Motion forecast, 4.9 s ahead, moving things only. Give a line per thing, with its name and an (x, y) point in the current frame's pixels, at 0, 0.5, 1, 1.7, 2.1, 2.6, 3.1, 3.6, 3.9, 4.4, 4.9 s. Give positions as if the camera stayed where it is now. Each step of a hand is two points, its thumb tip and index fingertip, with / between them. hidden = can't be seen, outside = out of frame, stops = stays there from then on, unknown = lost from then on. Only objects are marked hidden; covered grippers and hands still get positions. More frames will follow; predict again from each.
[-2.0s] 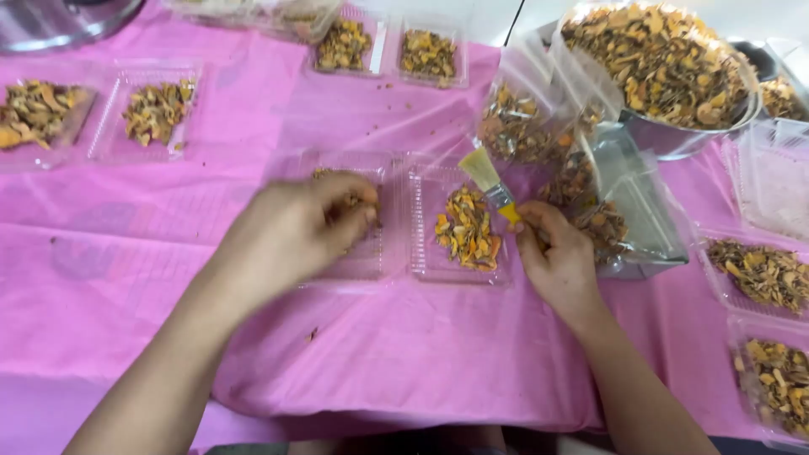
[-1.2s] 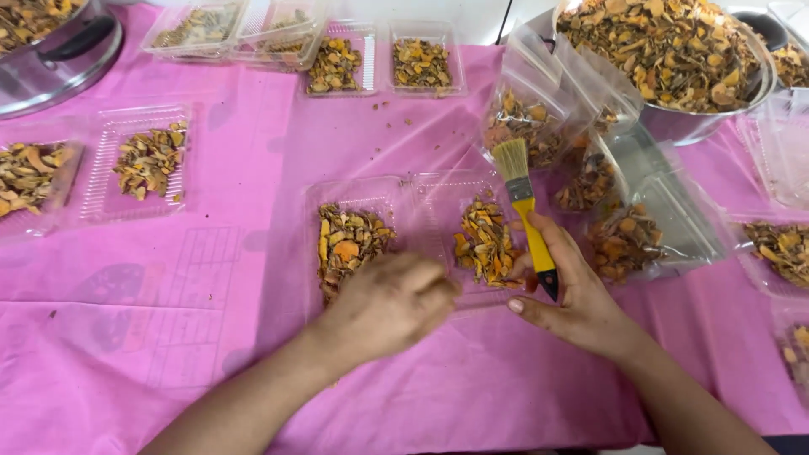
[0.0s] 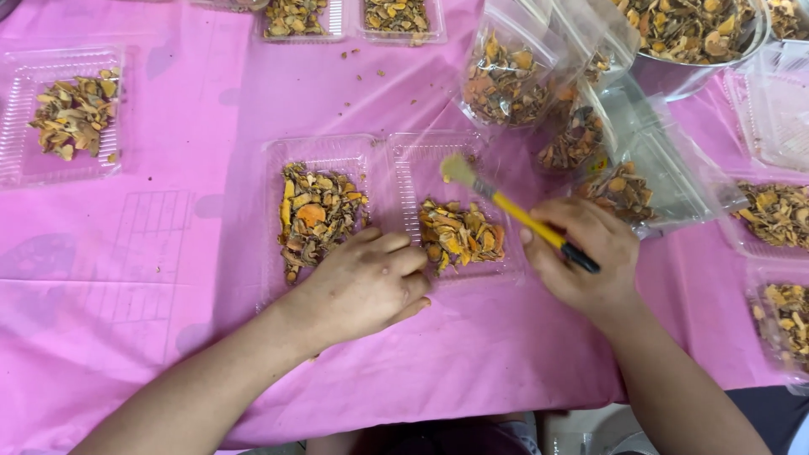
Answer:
yellow-handled paintbrush: (512, 210) (513, 191) (487, 204) (517, 237) (527, 258) (502, 229) (509, 220) (511, 230) (526, 215) (601, 234) (532, 268)
thin dried turmeric sliver: hidden hidden hidden hidden hidden hidden hidden hidden (456, 200) (445, 216) (433, 175)
left hand: (428, 297)/(402, 289) (428, 297)/(404, 293) (427, 290)/(405, 289) (426, 290)/(407, 291) (429, 291)/(407, 288) (428, 305)/(410, 286) (417, 263)/(415, 237) (428, 243)/(429, 237) (440, 212)/(449, 214) (431, 219)/(430, 238) (433, 182)/(445, 164)
right hand: (519, 231)/(525, 215) (517, 208)/(522, 192) (497, 223)/(496, 206) (526, 248)/(529, 244) (532, 259)/(538, 263) (511, 238)/(514, 228) (518, 224)/(525, 216) (519, 229)/(522, 224) (534, 214)/(542, 211) (657, 206)/(665, 183) (586, 308)/(520, 269)

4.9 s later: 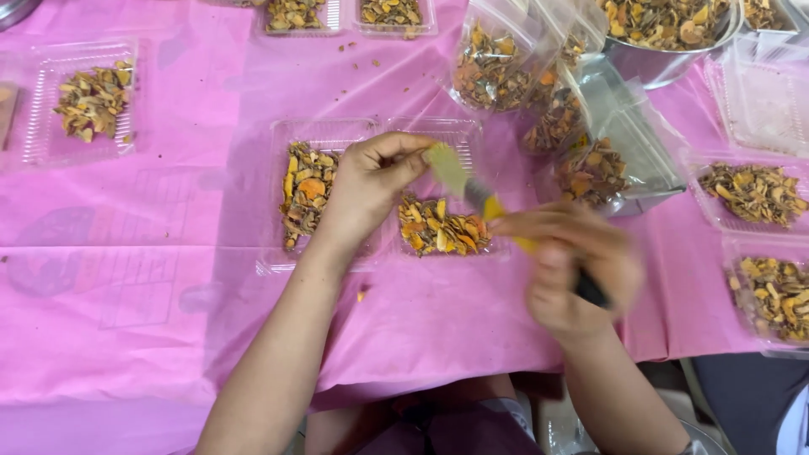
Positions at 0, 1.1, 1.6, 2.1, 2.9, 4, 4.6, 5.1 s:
yellow-handled paintbrush: (508, 224) (541, 171) (561, 182) (555, 183) (551, 228) (575, 189) (560, 194) (556, 192)
thin dried turmeric sliver: (426, 155) (441, 140) (460, 150) stops
curved dried turmeric sliver: (362, 296) (362, 296) (362, 296) (392, 241) (434, 164) (457, 145) stops
small brown turmeric scrap: (322, 329) (322, 329) (322, 329) hidden hidden hidden hidden (367, 242)
left hand: (426, 162)/(437, 145) (436, 139)/(443, 124) (370, 156)/(367, 175) (335, 295)/(332, 307) (423, 157)/(430, 150) (455, 140)/(455, 126) (315, 329)/(322, 326) (361, 244)/(369, 224)
right hand: (551, 251)/(501, 230) (587, 182)/(571, 172) (602, 182)/(600, 171) (590, 180)/(590, 172) (613, 265)/(588, 268) (612, 182)/(585, 187) (598, 188)/(593, 189) (591, 182)/(586, 188)

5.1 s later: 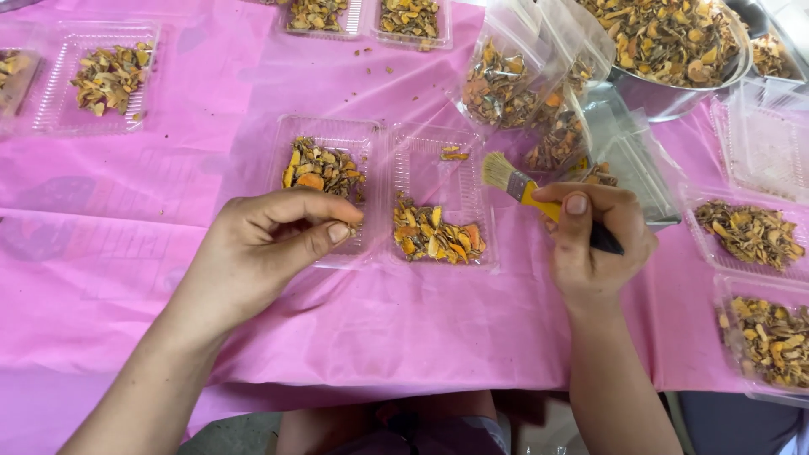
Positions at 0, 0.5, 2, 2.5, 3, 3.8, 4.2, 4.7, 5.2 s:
yellow-handled paintbrush: (544, 201) (544, 205) hidden hidden hidden (606, 167) (543, 190) (610, 196) (588, 216)
left hand: (345, 234)/(356, 215) (305, 311)/(322, 317) (441, 182)/(438, 175) (439, 182)/(440, 175) (445, 159)/(460, 146) (444, 156)/(453, 144) (452, 155)/(463, 143) (415, 142)/(433, 142) (429, 225)/(407, 222)

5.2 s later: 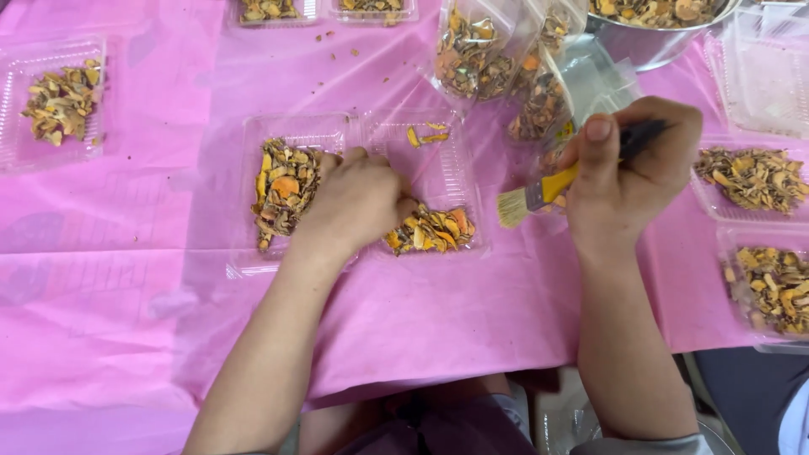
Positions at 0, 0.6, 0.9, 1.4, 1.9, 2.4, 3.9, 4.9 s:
yellow-handled paintbrush: (562, 181) (498, 188) (483, 188) (512, 169) (476, 190) (522, 165) (506, 176) (494, 203)
large lobed orange turmeric slice: hidden hidden hidden hidden hidden hidden (418, 199) (406, 157)
left hand: (408, 207)/(386, 207) (413, 145)/(419, 136) (407, 144)/(418, 128) (405, 141)/(412, 134) (411, 131)/(416, 117) (409, 209)/(406, 195) (397, 187)/(397, 192) (383, 145)/(390, 149)
right hand: (603, 118)/(624, 121) (555, 168)/(566, 167) (542, 182)/(529, 174) (567, 182)/(553, 170) (502, 181)/(503, 181) (555, 148)/(561, 151) (541, 159)/(538, 167) (496, 210)/(499, 205)

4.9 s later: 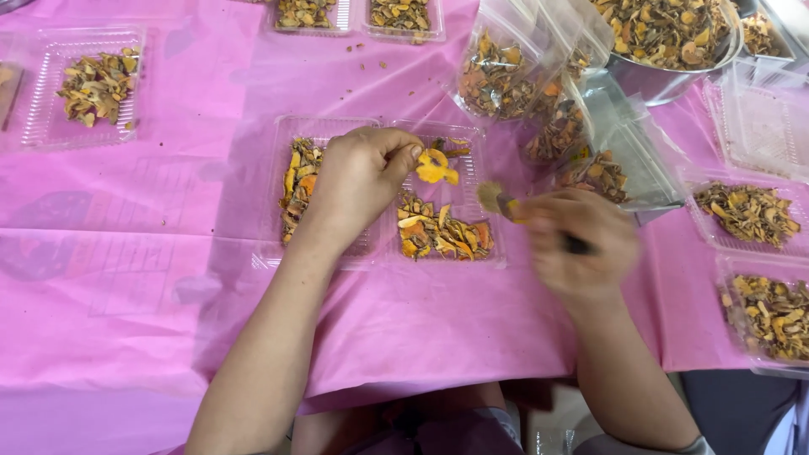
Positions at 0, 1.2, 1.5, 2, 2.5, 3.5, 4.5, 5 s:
yellow-handled paintbrush: (526, 215) (512, 223) (516, 219) (540, 232) (492, 237) (495, 236) (551, 217) (576, 222)
large lobed orange turmeric slice: (436, 167) (428, 185) (425, 190) (435, 189) (429, 184) (432, 176) (437, 175) (442, 184)
left hand: (416, 153)/(421, 158) (428, 181)/(440, 156) (413, 170)/(433, 137) (414, 166)/(435, 132) (413, 163)/(434, 136) (421, 159)/(436, 129) (422, 180)/(453, 135) (436, 155)/(431, 99)
right hand: (529, 221)/(529, 217) (575, 241)/(555, 234) (578, 249)/(565, 240) (588, 259)/(577, 251) (546, 254)/(529, 256) (527, 264)/(516, 255) (662, 247)/(622, 231) (685, 293)/(643, 270)

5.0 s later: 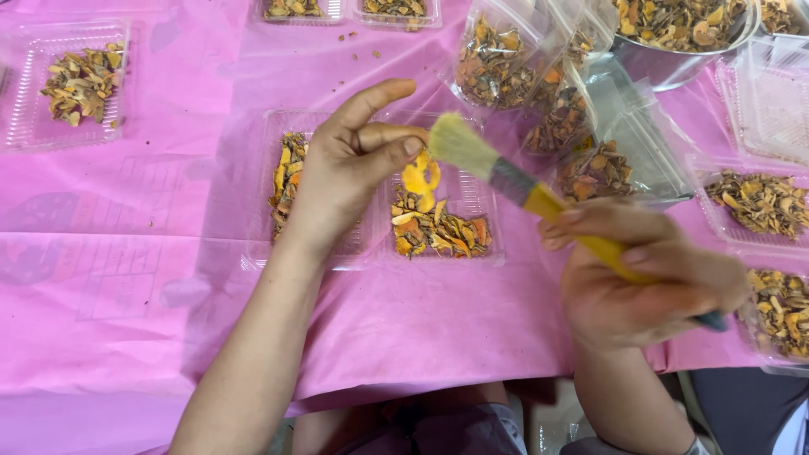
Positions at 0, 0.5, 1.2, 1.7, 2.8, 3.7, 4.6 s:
yellow-handled paintbrush: (562, 215) (474, 220) (511, 233) (581, 204) (541, 208) (511, 220) (506, 221)
large lobed orange turmeric slice: (421, 177) (413, 154) (398, 150) (426, 158) (440, 141) stops
left hand: (419, 146)/(412, 87) (410, 133)/(396, 81) (394, 124)/(387, 88) (421, 118)/(434, 107) (409, 231)/(404, 226) (416, 161)/(429, 143) (416, 151)/(417, 138)
right hand: (677, 291)/(633, 266) (526, 258)/(514, 253) (545, 258)/(528, 256) (634, 198)/(615, 206) (571, 198)/(559, 204) (579, 213)/(558, 218) (565, 217)/(543, 215)

